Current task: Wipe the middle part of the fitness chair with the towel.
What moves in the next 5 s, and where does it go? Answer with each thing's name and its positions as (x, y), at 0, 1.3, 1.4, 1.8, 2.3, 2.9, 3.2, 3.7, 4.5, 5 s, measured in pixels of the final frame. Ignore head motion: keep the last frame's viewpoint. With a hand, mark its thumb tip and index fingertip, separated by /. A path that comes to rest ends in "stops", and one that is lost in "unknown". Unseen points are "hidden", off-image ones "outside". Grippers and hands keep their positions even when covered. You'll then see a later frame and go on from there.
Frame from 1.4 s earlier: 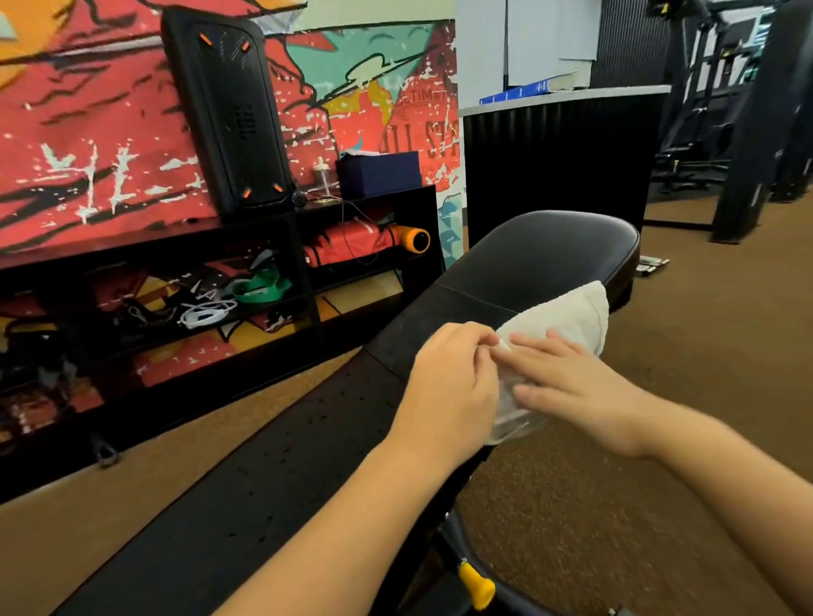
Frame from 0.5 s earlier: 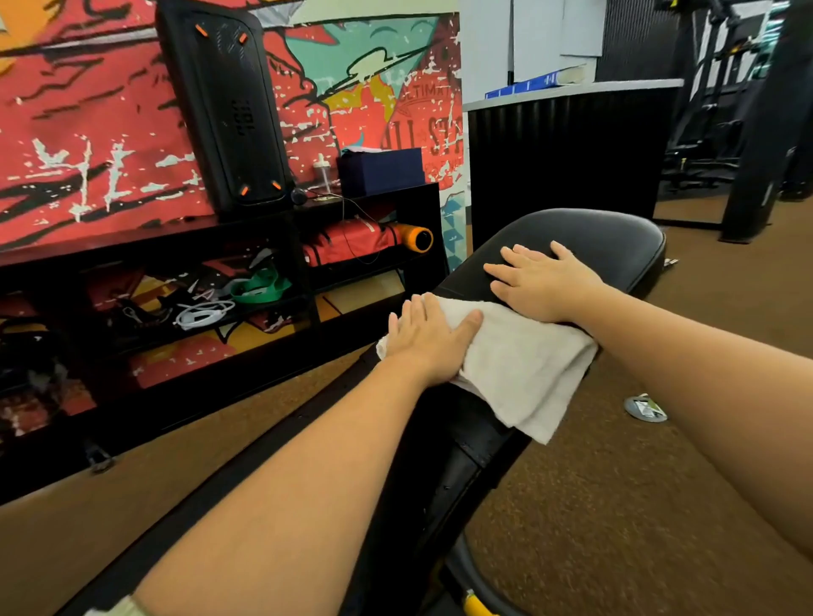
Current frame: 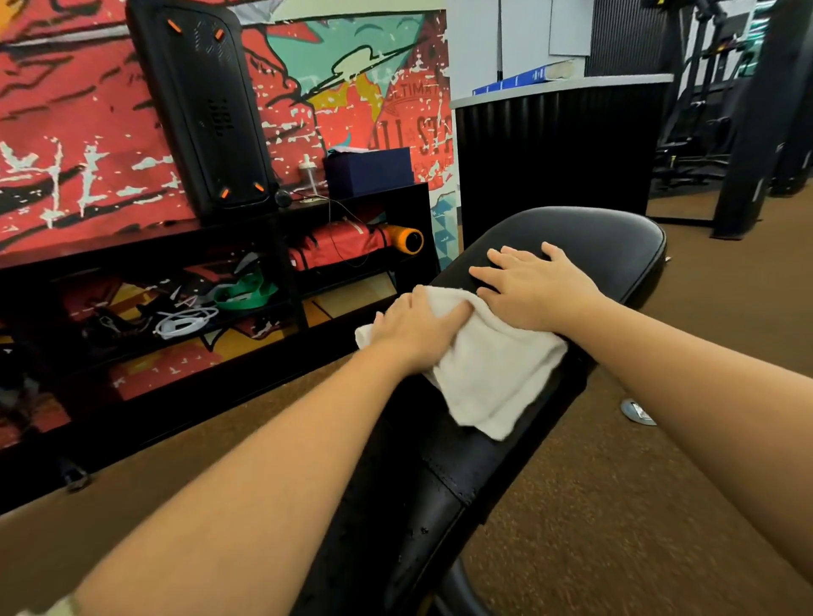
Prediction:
white towel: (473, 353) (438, 338) (434, 343) (495, 448) (483, 405) (472, 405) (451, 389) (494, 475) (532, 412) (491, 482)
left hand: (470, 303)/(423, 298) (431, 291)/(403, 314) (421, 299)/(395, 323) (487, 381)/(429, 332) (488, 346)/(421, 329) (496, 356)/(416, 330) (462, 354)/(404, 319) (566, 440)/(457, 358) (571, 371)/(483, 310) (522, 453)/(490, 371)
right hand: (479, 284)/(471, 261) (482, 283)/(472, 260) (480, 282)/(471, 260) (480, 279)/(471, 259) (480, 282)/(472, 260) (481, 281)/(472, 260) (480, 281)/(471, 260) (482, 283)/(474, 262) (508, 236)/(490, 230) (551, 496)/(554, 459)

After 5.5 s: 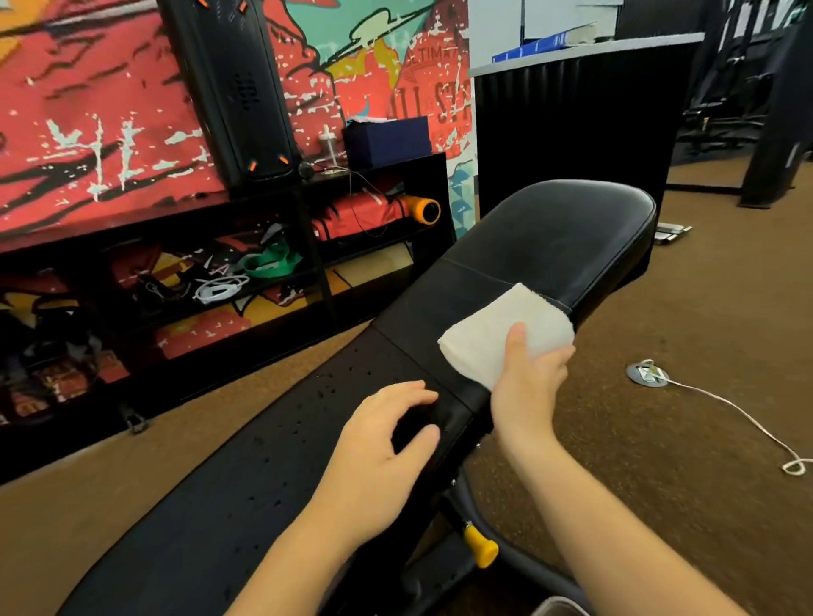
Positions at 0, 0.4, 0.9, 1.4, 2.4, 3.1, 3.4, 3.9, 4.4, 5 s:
white towel: (511, 340) (506, 353) (518, 339) (483, 382) (430, 305) (434, 335) (412, 348) (407, 362) (430, 349) (444, 381)
left hand: (416, 425)/(432, 397) (275, 518)/(290, 500) (242, 527)/(256, 499) (223, 519)/(237, 490) (229, 511)/(247, 491) (239, 510)/(260, 491) (245, 517)/(266, 497) (215, 513)/(237, 494) (233, 511)/(250, 495) (243, 518)/(259, 500)
right hand: (527, 316)/(580, 337) (518, 336)/(581, 335) (522, 327)/(588, 328) (470, 370)/(524, 330) (372, 324)/(365, 313) (377, 334)/(360, 328) (347, 343)/(351, 336) (350, 351)/(344, 323) (372, 335)/(367, 309) (405, 375)/(391, 348)

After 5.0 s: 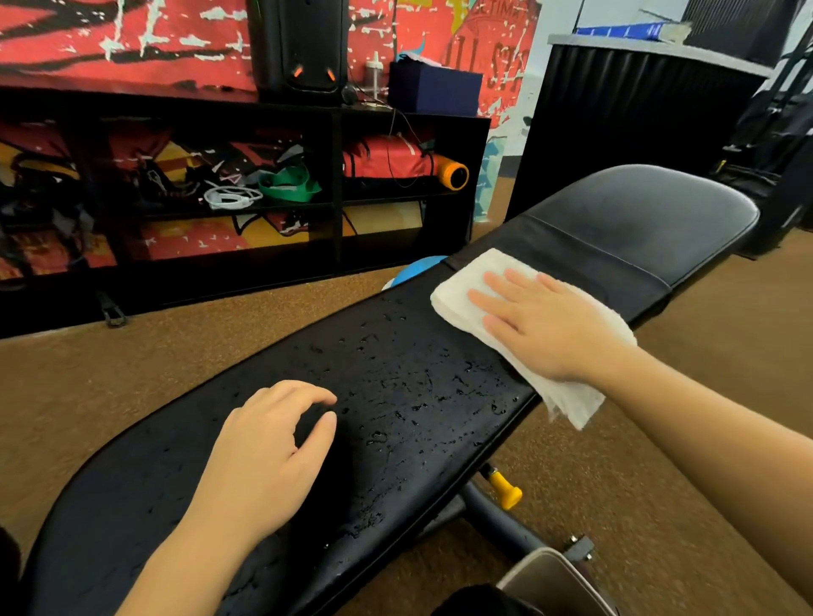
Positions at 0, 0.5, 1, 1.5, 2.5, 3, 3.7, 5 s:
white towel: (536, 328) (576, 328) (526, 356) (498, 369) (488, 387) (475, 327) (449, 321) (468, 413)
left hand: (332, 412)/(342, 400) (393, 420)/(405, 412) (593, 354)/(523, 294) (502, 424)/(516, 348) (515, 437)/(500, 364) (517, 290)/(449, 260) (492, 282)/(429, 263) (520, 423)/(500, 335)
right hand: (501, 313)/(479, 286) (575, 318)/(557, 293) (591, 250)/(580, 237) (581, 251)/(568, 243) (562, 259)/(561, 232) (515, 270)/(506, 243) (510, 271)/(503, 241) (515, 262)/(503, 244)

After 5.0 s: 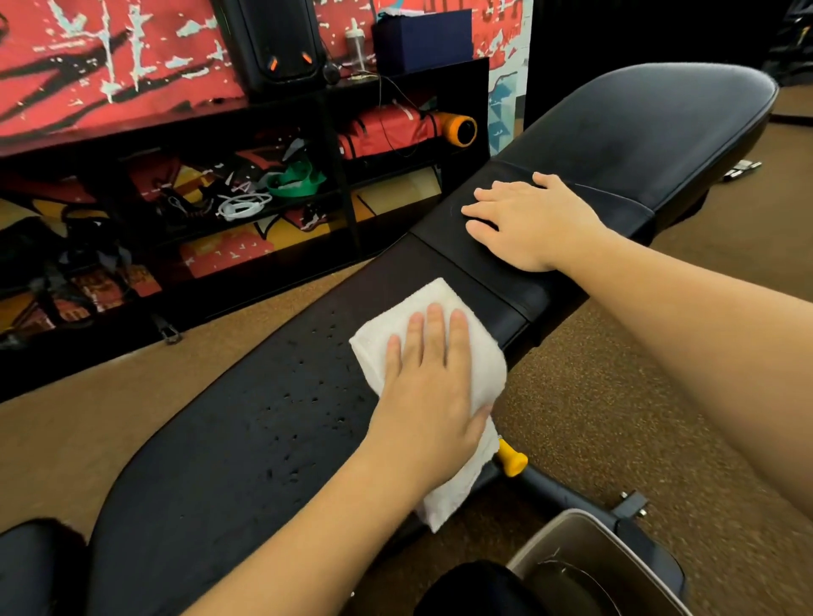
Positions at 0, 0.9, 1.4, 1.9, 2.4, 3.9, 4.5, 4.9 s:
white towel: (432, 387) (392, 317) (417, 383) (421, 403) (382, 325) (396, 438) (464, 342) (374, 452)
left hand: (491, 390)/(456, 301) (442, 277)/(371, 255) (465, 350)/(406, 280) (475, 363)/(396, 301) (421, 280)/(363, 259) (460, 457)/(425, 355) (515, 368)/(473, 281) (384, 517)/(399, 421)

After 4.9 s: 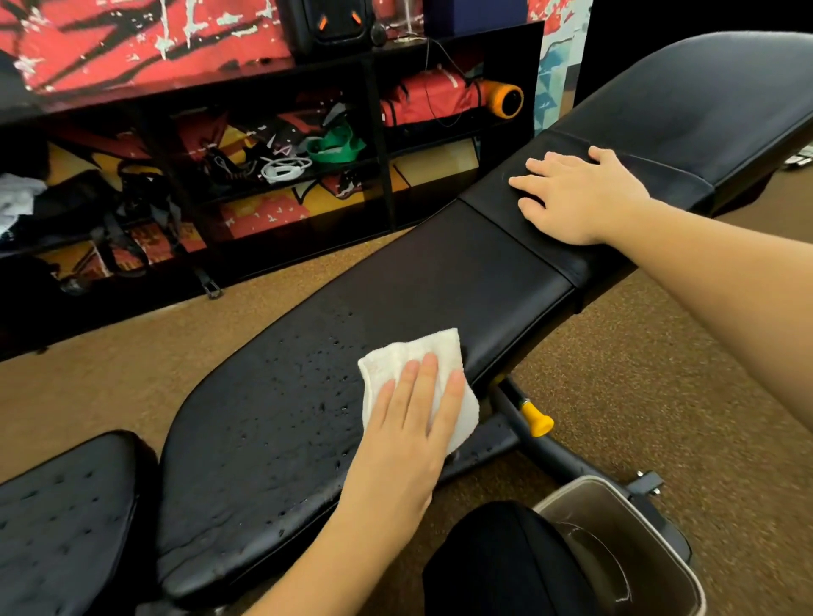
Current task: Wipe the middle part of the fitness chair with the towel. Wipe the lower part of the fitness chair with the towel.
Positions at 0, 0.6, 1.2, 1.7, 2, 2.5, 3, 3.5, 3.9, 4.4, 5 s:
white towel: (417, 396) (396, 340) (442, 366) (437, 364) (433, 335) (387, 383) (346, 339) (381, 403) (392, 351) (399, 357) (354, 424)
left hand: (421, 454)/(444, 369) (414, 292)/(383, 262) (470, 319)/(423, 271) (339, 379)/(344, 352) (271, 398)/(280, 384) (239, 396)/(247, 389) (262, 399)/(268, 395) (297, 396)/(307, 395) (375, 422)/(370, 389) (386, 323)/(378, 299) (404, 468)/(365, 393)
right hand: (523, 193)/(514, 171) (524, 193)/(515, 170) (525, 194)/(515, 179) (391, 366)/(408, 341) (377, 311)/(375, 277) (335, 367)/(331, 331) (292, 333)/(298, 306) (344, 410)/(351, 383) (346, 317)/(336, 304) (388, 308)/(368, 310) (366, 323)/(371, 302)

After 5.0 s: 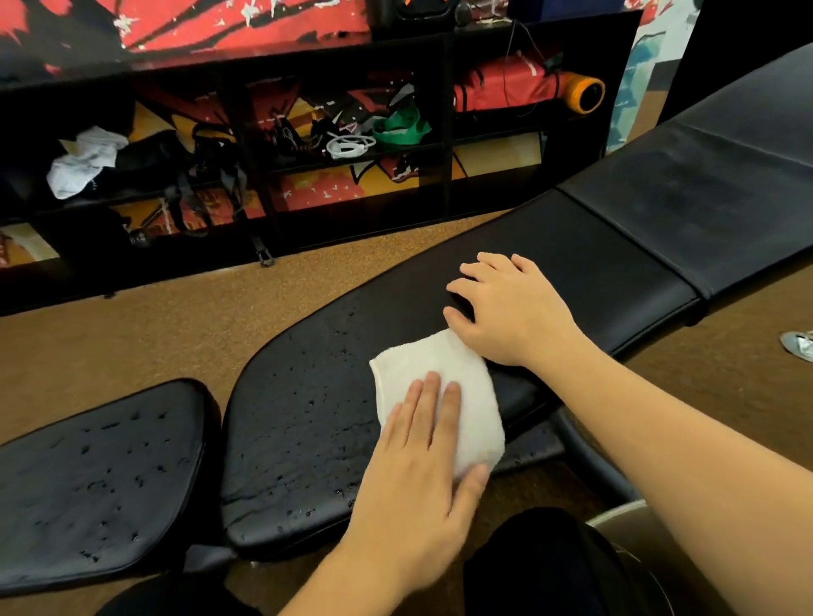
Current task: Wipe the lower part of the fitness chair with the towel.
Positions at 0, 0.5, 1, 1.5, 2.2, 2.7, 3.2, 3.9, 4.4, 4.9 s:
white towel: (438, 406) (415, 370) (396, 340) (413, 410) (379, 333) (398, 451) (371, 373) (396, 313) (435, 418) (450, 422)
left hand: (489, 459)/(453, 376) (437, 316)/(404, 293) (426, 300)/(406, 282) (456, 410)/(416, 351) (397, 279)/(380, 276) (436, 430)/(397, 372) (400, 326)/(373, 301) (420, 258)/(416, 252) (491, 411)/(462, 353) (505, 437)/(472, 383)
right hand: (451, 305)/(453, 285) (443, 300)/(448, 280) (451, 299)/(448, 277) (452, 302)/(448, 279) (450, 305)/(449, 280) (451, 306)/(450, 280) (451, 305)/(449, 279) (458, 284)/(456, 243) (465, 279)/(469, 285) (460, 277)/(463, 254)

